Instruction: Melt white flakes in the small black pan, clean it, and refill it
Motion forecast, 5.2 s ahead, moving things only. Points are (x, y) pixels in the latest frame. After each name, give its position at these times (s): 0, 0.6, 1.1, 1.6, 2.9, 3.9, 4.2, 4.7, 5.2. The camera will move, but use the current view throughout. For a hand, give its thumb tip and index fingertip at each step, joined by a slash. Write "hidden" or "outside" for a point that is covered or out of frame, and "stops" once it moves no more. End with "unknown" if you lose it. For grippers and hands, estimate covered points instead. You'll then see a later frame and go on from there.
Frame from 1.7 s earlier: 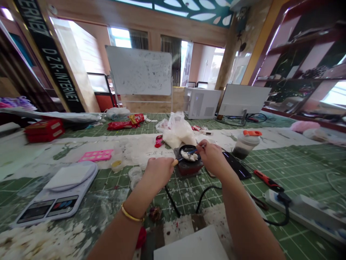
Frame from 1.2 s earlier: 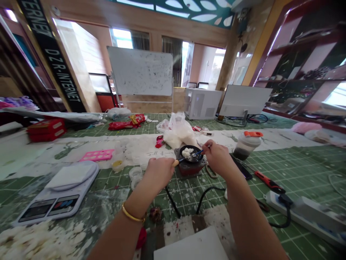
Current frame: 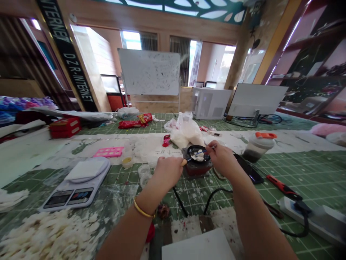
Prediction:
blue-handled metal spoon: (207, 150) (210, 152) (211, 151) (213, 149) (213, 147) (210, 147) (216, 143) (215, 143) (214, 149)
right hand: (210, 148)/(208, 150) (212, 148)/(210, 149) (214, 147)/(214, 148) (215, 146)/(215, 146) (214, 144)/(213, 145) (209, 147)/(207, 149) (216, 145)/(213, 146) (219, 145)/(218, 148) (220, 154)/(217, 153)

